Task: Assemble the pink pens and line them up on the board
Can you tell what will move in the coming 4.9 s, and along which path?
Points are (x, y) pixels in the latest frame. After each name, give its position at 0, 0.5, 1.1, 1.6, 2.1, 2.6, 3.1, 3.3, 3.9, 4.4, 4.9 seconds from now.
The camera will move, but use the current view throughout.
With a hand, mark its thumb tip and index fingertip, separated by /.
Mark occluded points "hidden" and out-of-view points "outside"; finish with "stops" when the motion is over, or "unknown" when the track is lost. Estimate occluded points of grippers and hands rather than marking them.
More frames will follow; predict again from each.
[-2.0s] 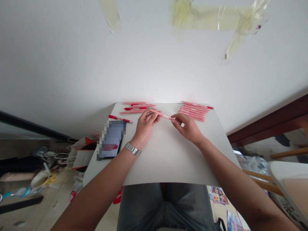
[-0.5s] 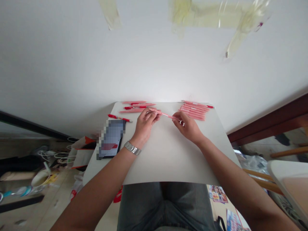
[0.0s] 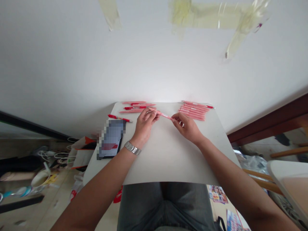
pink pen: (163, 114) (162, 115) (162, 115) (162, 114) (161, 113) (161, 114) (158, 116) stops
right hand: (173, 121)/(173, 120) (173, 122)/(173, 119) (174, 119)/(173, 123) (173, 122)/(173, 118) (174, 120)/(174, 120) (173, 121)/(172, 121) (171, 126)/(168, 123) (170, 128)/(166, 124) stops

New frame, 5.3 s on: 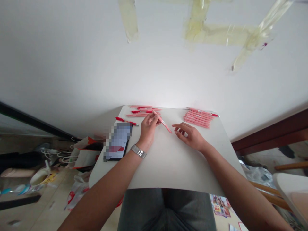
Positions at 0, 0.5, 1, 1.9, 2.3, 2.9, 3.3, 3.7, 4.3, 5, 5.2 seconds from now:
pink pen: (163, 122) (165, 125) (170, 127) (175, 124) (177, 126) (177, 127) (175, 128) (171, 126) (168, 123) (170, 124) (166, 121)
left hand: (159, 115)/(159, 116) (171, 126)/(172, 123) (174, 130)/(174, 129) (172, 127)/(173, 125) (175, 130)/(176, 128) (176, 130)/(177, 129) (176, 130)/(177, 129) (173, 125)/(173, 125) (171, 124)/(169, 122) (173, 126)/(171, 124) (167, 120)/(165, 119)
right hand: (177, 133)/(172, 128) (182, 125)/(182, 119) (177, 128)/(177, 127) (185, 121)/(182, 120) (186, 119)/(181, 123) (186, 119)/(182, 123) (186, 119)/(182, 123) (179, 125)/(176, 128) (174, 132)/(173, 133) (176, 130)/(175, 130) (173, 139)/(172, 129)

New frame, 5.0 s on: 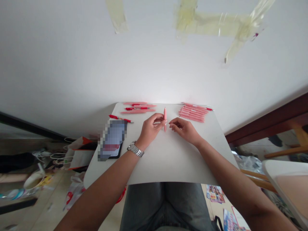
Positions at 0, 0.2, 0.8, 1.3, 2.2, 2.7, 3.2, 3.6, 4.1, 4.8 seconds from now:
pink pen: (165, 119) (160, 117) (164, 125) (164, 125) (165, 120) (168, 122) (170, 117) (170, 117) (172, 124) (181, 120)
left hand: (167, 121)/(166, 120) (162, 115)/(160, 115) (167, 122)/(164, 123) (167, 123)/(164, 124) (166, 120)/(165, 119) (168, 123)/(170, 120) (162, 118)/(163, 117) (162, 118)/(163, 117) (168, 124)/(169, 124) (162, 122)/(164, 121)
right hand: (171, 126)/(170, 126) (168, 134)/(167, 124) (168, 140)/(162, 135) (169, 141)/(163, 137) (172, 126)/(174, 124) (174, 123)/(173, 118) (179, 117)/(179, 116) (179, 116)/(180, 116) (173, 125)/(172, 125) (181, 120)/(181, 120)

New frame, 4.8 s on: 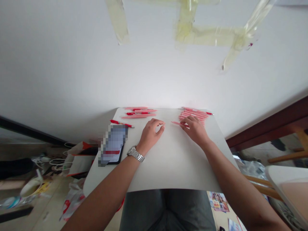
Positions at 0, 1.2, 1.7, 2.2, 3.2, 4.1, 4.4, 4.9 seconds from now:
pink pen: (182, 124) (190, 122) (190, 122) (190, 122) stops
left hand: (163, 127)/(165, 125) (163, 126)/(165, 127) (162, 126)/(164, 127) (162, 126)/(163, 127) (165, 130)/(165, 131) (137, 119)/(141, 117) unknown
right hand: (182, 124)/(181, 124) (193, 116)/(191, 115) (192, 116)/(190, 116) (188, 116)/(187, 119) (175, 123)/(180, 130) stops

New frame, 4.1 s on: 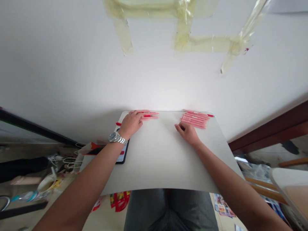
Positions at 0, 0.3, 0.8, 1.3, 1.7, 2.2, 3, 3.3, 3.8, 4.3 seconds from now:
pink pen: (149, 118) (149, 118) (148, 117) (165, 123) (166, 123) (168, 124) (169, 125) stops
right hand: (176, 125)/(181, 132) (176, 125)/(181, 131) (176, 125)/(182, 132) (176, 125)/(182, 132) (175, 126)/(180, 132) (171, 134)/(171, 132) (173, 128)/(168, 133) (174, 128)/(170, 135) (173, 129)/(170, 134) (171, 130)/(172, 134)

